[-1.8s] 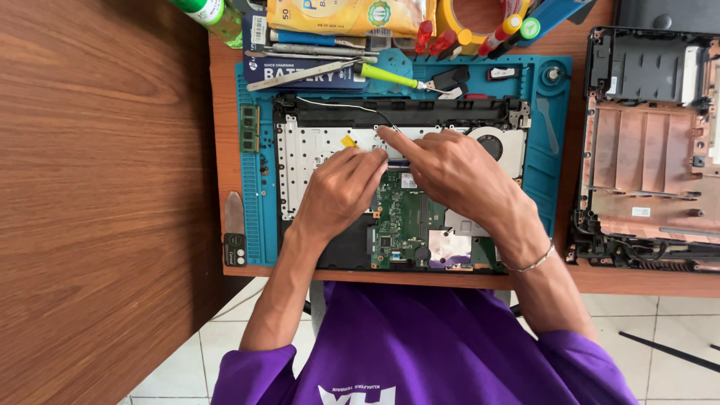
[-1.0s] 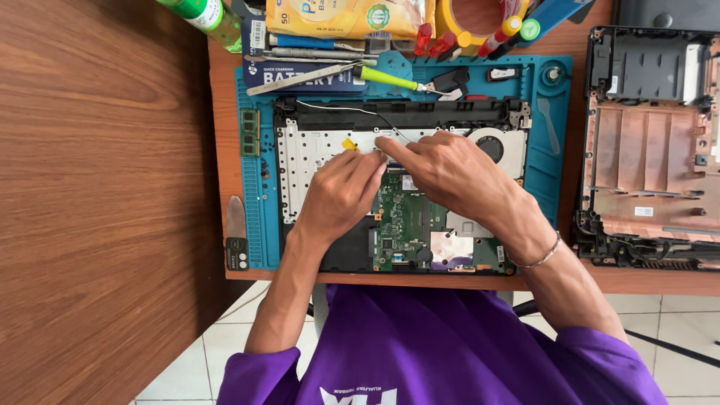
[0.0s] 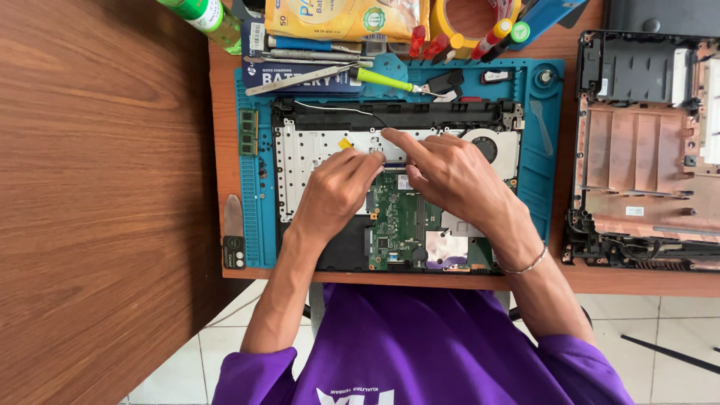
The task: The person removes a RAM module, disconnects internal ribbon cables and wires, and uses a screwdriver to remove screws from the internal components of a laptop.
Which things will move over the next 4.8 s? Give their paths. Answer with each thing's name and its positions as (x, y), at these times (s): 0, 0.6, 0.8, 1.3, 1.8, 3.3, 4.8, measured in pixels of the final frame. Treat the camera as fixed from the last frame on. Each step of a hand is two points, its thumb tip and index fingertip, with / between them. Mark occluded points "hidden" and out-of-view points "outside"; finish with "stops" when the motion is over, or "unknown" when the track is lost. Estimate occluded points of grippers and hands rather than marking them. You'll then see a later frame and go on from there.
left hand: (375, 170)/(379, 158) (371, 170)/(379, 160) (381, 175)/(381, 166) (381, 177)/(381, 164) (383, 175)/(386, 165) (378, 178)/(395, 148) (381, 181)/(401, 145)
right hand: (411, 170)/(391, 129) (412, 167)/(394, 123) (417, 177)/(403, 131) (414, 178)/(402, 128) (416, 178)/(400, 128) (414, 174)/(408, 118) (414, 174)/(407, 120)

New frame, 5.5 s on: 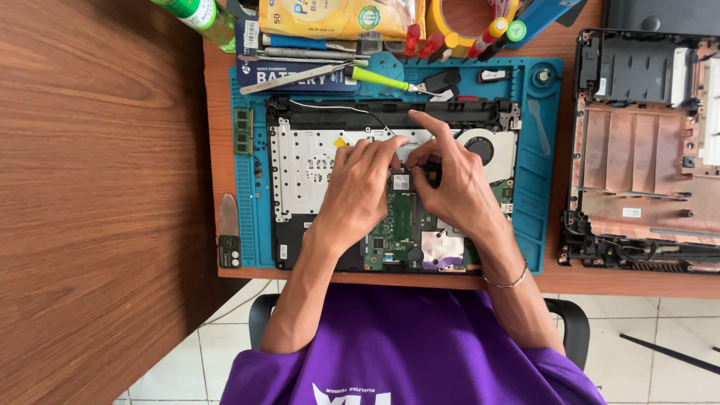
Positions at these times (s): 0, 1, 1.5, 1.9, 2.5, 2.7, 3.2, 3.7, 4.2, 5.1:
left hand: (377, 183)/(402, 139) (372, 174)/(377, 148) (373, 178)/(375, 152) (371, 181)/(376, 156) (371, 184)/(375, 161) (372, 186)/(376, 162) (376, 185)/(377, 158) (371, 187)/(370, 161) stops
right hand: (416, 171)/(414, 111) (411, 170)/(419, 109) (411, 167)/(418, 110) (412, 168)/(419, 109) (411, 168)/(416, 111) (409, 167)/(418, 111) (410, 168)/(422, 112) (419, 175)/(416, 121) (423, 178)/(417, 114) (422, 186)/(424, 104)

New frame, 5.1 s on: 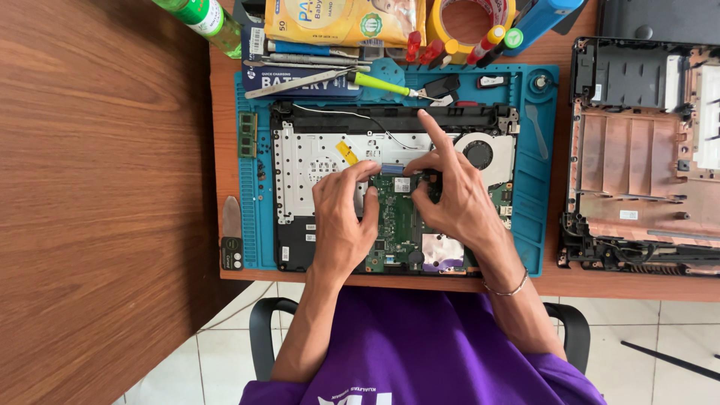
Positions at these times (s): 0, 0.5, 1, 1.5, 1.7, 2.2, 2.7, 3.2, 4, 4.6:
green-handled screwdriver: (390, 87) (390, 87) (390, 87) (390, 87) (390, 87) (390, 87) (394, 87) (367, 186) hidden hidden
left hand: (373, 191)/(373, 165) (374, 193)/(374, 167) (376, 203)/(377, 180) (322, 207)/(316, 201) (320, 204)/(314, 211) (375, 102)/(385, 84) (367, 85)/(380, 77) (348, 191)/(352, 182) (371, 190)/(367, 186) (385, 194)/(382, 188)
right hand: (423, 188)/(425, 108) (430, 190)/(433, 112) (436, 203)/(455, 142) (441, 213)/(447, 176) (445, 208)/(444, 177) (444, 205)/(439, 182) (409, 202)/(409, 176) (405, 193)/(406, 178) stops

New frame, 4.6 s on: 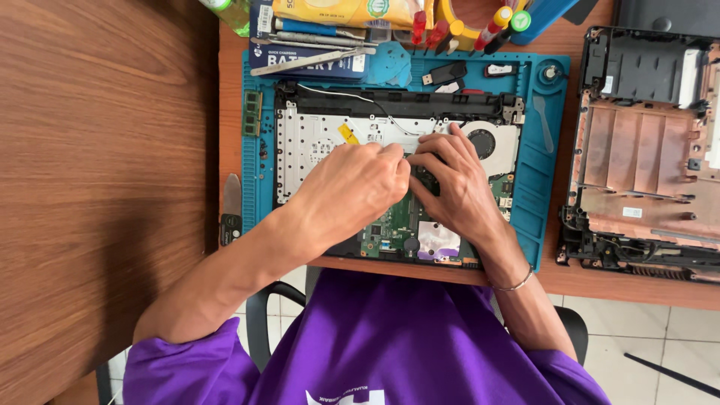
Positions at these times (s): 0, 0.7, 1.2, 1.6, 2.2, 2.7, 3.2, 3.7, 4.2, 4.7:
left hand: (383, 177)/(381, 170) (385, 174)/(387, 166) (398, 164)/(393, 162) (395, 173)/(400, 159) (388, 164)/(392, 151) (408, 192)/(394, 182) (398, 173)/(394, 167) (394, 178)/(390, 178) (403, 179)/(405, 178) (389, 174)/(394, 163)
right hand: (410, 180)/(410, 161) (412, 178)/(415, 160) (413, 179)/(413, 159) (414, 180)/(416, 159) (411, 180)/(414, 160) (415, 191)/(418, 158) (424, 190)/(417, 159) (420, 192)/(415, 158) (412, 190)/(416, 161) (414, 190)/(416, 161)

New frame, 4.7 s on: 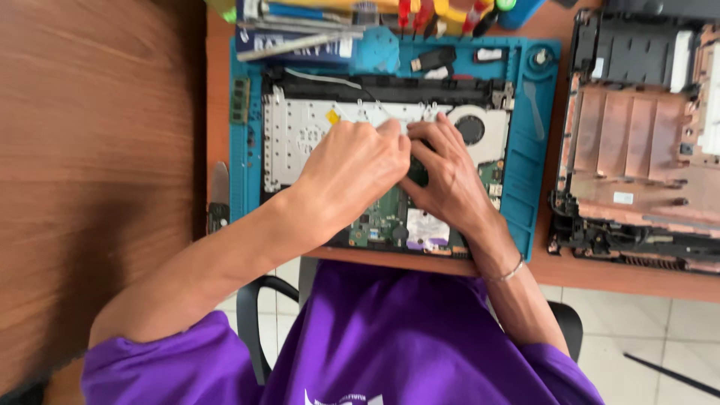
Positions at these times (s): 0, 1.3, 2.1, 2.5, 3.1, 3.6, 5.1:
green-handled screwdriver: hidden (384, 58) (409, 56) (390, 66) (419, 90) (461, 92) hidden
left hand: (374, 158)/(378, 147) (380, 62)/(373, 57) (402, 56)/(399, 55) (382, 75)/(380, 69) (412, 96)/(411, 89) (455, 93)/(449, 86) (513, 125)/(519, 122)
right hand: (400, 176)/(401, 146) (455, 160)/(474, 111) (511, 137)/(514, 97) (511, 140)/(528, 91) (514, 138)/(521, 103) (517, 132)/(522, 96) (497, 138)/(510, 118)

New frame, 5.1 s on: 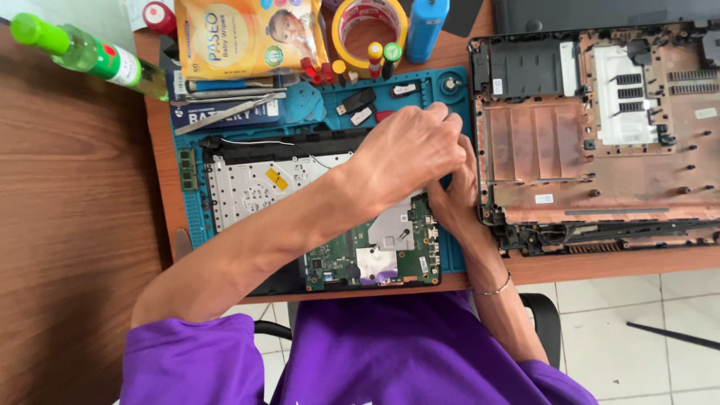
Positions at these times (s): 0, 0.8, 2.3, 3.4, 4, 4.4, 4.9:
left hand: (427, 155)/(432, 152) (435, 155)/(435, 152) (421, 150)/(419, 152) (414, 160)/(420, 159) stops

